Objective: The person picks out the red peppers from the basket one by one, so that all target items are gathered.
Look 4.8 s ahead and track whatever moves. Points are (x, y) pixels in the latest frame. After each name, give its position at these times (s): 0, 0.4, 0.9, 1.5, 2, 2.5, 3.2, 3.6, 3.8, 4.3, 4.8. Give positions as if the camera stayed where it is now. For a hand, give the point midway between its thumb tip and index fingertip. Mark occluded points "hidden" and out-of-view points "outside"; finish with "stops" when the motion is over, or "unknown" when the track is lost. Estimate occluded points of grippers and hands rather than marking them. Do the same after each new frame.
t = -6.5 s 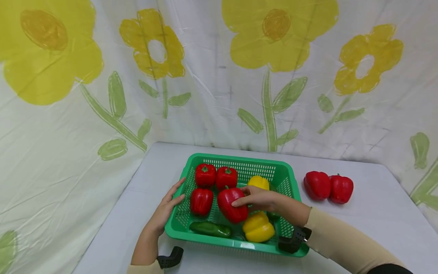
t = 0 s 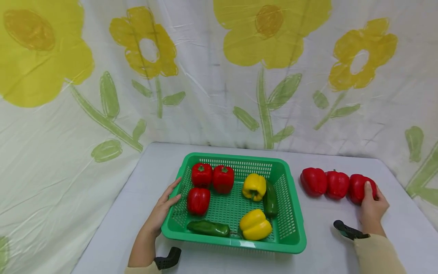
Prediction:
right hand: (372, 183) (369, 183) (374, 184) (373, 185) (372, 184) (374, 185) (379, 180) (374, 174) (366, 167) (326, 156) (290, 162)

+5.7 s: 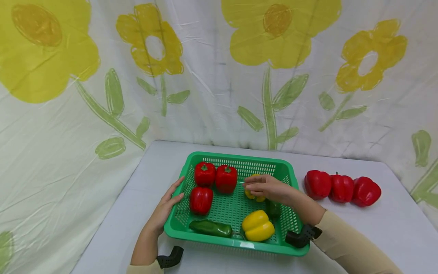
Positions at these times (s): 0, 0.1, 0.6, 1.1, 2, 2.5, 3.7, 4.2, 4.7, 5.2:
red bell pepper: (201, 200) (201, 200) (201, 200) (201, 200) (198, 204) (197, 205) (199, 204) (212, 195) (224, 198) (235, 202)
right hand: (244, 184) (241, 185) (224, 191) (211, 198) (200, 202) (197, 202) (197, 201) (209, 192) (218, 189) (230, 193)

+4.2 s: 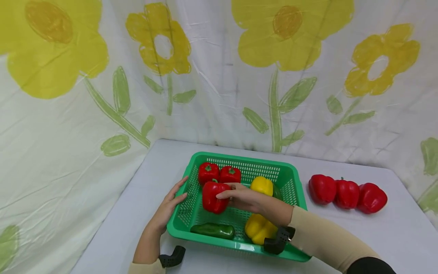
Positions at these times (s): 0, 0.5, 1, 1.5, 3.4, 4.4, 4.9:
red bell pepper: (216, 196) (227, 200) (239, 205) (261, 209) (336, 218) (330, 220) (330, 219)
right hand: (212, 193) (222, 191) (234, 195) (259, 196) (337, 201) (339, 209) (341, 209)

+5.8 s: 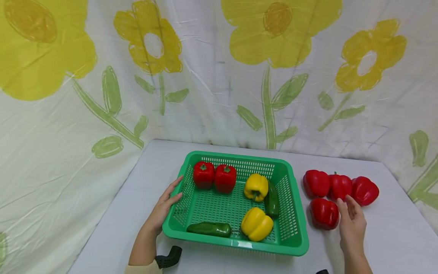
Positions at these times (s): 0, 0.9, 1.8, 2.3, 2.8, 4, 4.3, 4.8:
right hand: (342, 195) (308, 179) (263, 167) (237, 172) (228, 176) (226, 178) (228, 176) (232, 177)

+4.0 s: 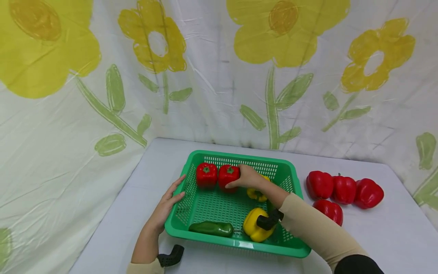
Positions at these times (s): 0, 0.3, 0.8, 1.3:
red bell pepper: (229, 178) (231, 178) (235, 182) (245, 181)
right hand: (228, 177) (230, 175) (235, 177) (245, 174)

